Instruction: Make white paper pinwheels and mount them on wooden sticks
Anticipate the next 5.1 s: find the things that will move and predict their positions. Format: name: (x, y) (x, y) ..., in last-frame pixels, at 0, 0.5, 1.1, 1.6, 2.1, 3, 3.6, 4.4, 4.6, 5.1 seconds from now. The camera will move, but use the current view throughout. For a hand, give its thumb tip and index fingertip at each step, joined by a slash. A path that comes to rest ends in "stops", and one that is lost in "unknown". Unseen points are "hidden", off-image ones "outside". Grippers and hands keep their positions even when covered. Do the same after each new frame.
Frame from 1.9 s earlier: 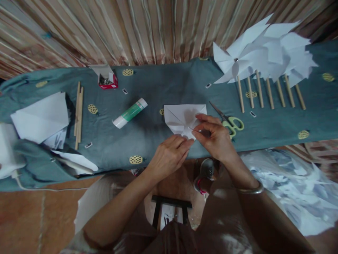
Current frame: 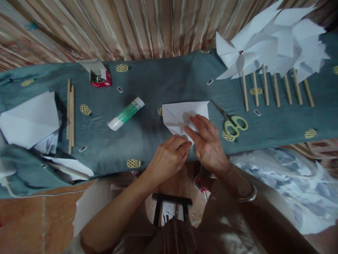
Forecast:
left hand: (188, 150)/(192, 146) (189, 150)/(191, 148) (188, 151)/(190, 147) (183, 151)/(185, 149) (170, 132)/(173, 130) (173, 127)/(175, 129) (173, 127)/(175, 129) (174, 127)/(176, 126) (177, 130)/(181, 129) (180, 133)/(183, 130)
right hand: (192, 138)/(180, 130) (188, 138)/(177, 129) (205, 118)/(198, 102) (201, 124)/(195, 115) (200, 130)/(194, 124) (195, 132)/(190, 128) (195, 133)/(191, 128) (195, 133)/(183, 129) (195, 132)/(183, 129) (197, 132)/(185, 125)

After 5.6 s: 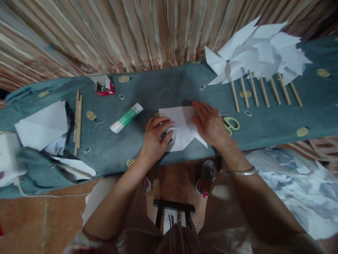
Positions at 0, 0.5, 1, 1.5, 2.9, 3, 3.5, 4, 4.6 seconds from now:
white paper pinwheel head: (182, 128) (176, 139) (174, 141) (173, 138) (168, 135) (168, 135) (167, 133) stops
left hand: (173, 131)/(176, 125) (167, 131)/(169, 122) (168, 131)/(170, 122) (190, 161)/(191, 155) (163, 155)/(168, 153) (163, 155)/(168, 154) (168, 155)/(172, 146) (168, 153)/(172, 148) (168, 152)/(172, 147)
right hand: (195, 117)/(190, 103) (196, 125)/(191, 118) (192, 130)/(189, 122) (191, 133)/(190, 124) (183, 150)/(178, 147) (180, 149)/(177, 147) (175, 140)/(174, 141) stops

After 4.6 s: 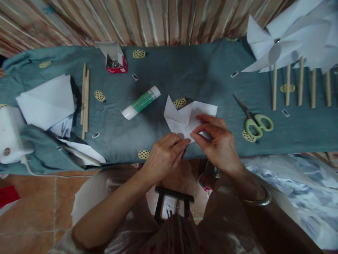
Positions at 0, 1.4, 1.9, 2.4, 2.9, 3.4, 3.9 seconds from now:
white paper pinwheel head: (187, 124) (186, 125) (186, 124) (186, 124) (188, 126) (190, 126) (193, 129)
left hand: (186, 147)/(191, 142) (186, 147)/(189, 143) (185, 147)/(187, 144) (185, 146)/(188, 144) (186, 148)/(188, 143) (175, 138)/(178, 136) (176, 136)/(184, 132)
right hand: (193, 133)/(192, 135) (194, 136)/(184, 130) (194, 137)/(183, 129) (193, 134)/(183, 128) (210, 122)/(203, 108) (214, 117)/(209, 112) (220, 131)/(219, 123)

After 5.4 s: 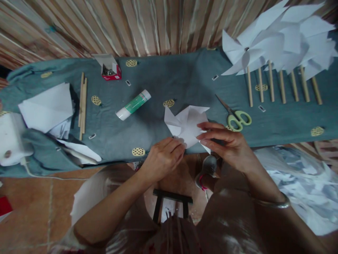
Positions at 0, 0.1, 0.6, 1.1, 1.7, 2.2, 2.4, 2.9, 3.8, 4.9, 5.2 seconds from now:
left hand: (183, 151)/(184, 149) (184, 152)/(184, 150) (185, 152)/(191, 144) (185, 152)/(190, 146) (185, 153)/(190, 146) (184, 152)/(190, 146) (185, 152)/(189, 147) (191, 151)/(189, 139) stops
right hand: (202, 141)/(198, 139) (200, 138)/(195, 138) (193, 134)/(190, 135) (191, 134)/(191, 135) (192, 135)/(187, 132) (191, 137)/(183, 132) (192, 138)/(181, 133) (189, 137)/(180, 133) (205, 132)/(201, 124) (197, 133)/(190, 129) (198, 133)/(188, 130)

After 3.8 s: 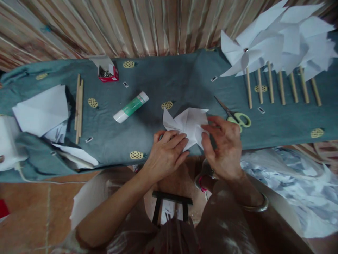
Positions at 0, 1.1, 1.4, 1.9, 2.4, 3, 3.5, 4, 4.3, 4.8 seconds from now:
left hand: (189, 152)/(188, 142) (189, 152)/(188, 141) (189, 153)/(188, 142) (189, 153)/(189, 142) (189, 153)/(188, 142) (189, 153)/(188, 143) (191, 154)/(189, 142) (192, 152)/(190, 140) (189, 150)/(191, 133) (182, 139)/(190, 133)
right hand: (204, 135)/(200, 127) (196, 136)/(188, 132) (197, 136)/(186, 133) (196, 138)/(184, 133) (196, 137)/(183, 132) (195, 137)/(184, 131) (195, 137)/(184, 132) (208, 127)/(203, 117) (199, 124)/(203, 113) (195, 125)/(200, 113)

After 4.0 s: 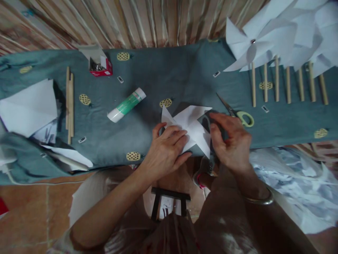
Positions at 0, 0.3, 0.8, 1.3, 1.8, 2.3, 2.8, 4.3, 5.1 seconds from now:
white paper pinwheel head: (186, 130) (186, 129) (187, 127) (189, 125) (190, 127) (197, 130) (203, 131) (193, 134) (191, 133)
left hand: (192, 154)/(190, 140) (189, 152)/(191, 133) (181, 140)/(190, 133) (179, 132)/(184, 127) (181, 133)/(184, 128) (189, 146)/(200, 135) (192, 151)/(208, 139) (197, 142)/(192, 133) (194, 137)/(186, 129)
right hand: (209, 128)/(204, 117) (200, 124)/(204, 112) (196, 125)/(201, 112) (209, 120)/(205, 115) (212, 124)/(202, 116) (236, 120)/(215, 108) unknown

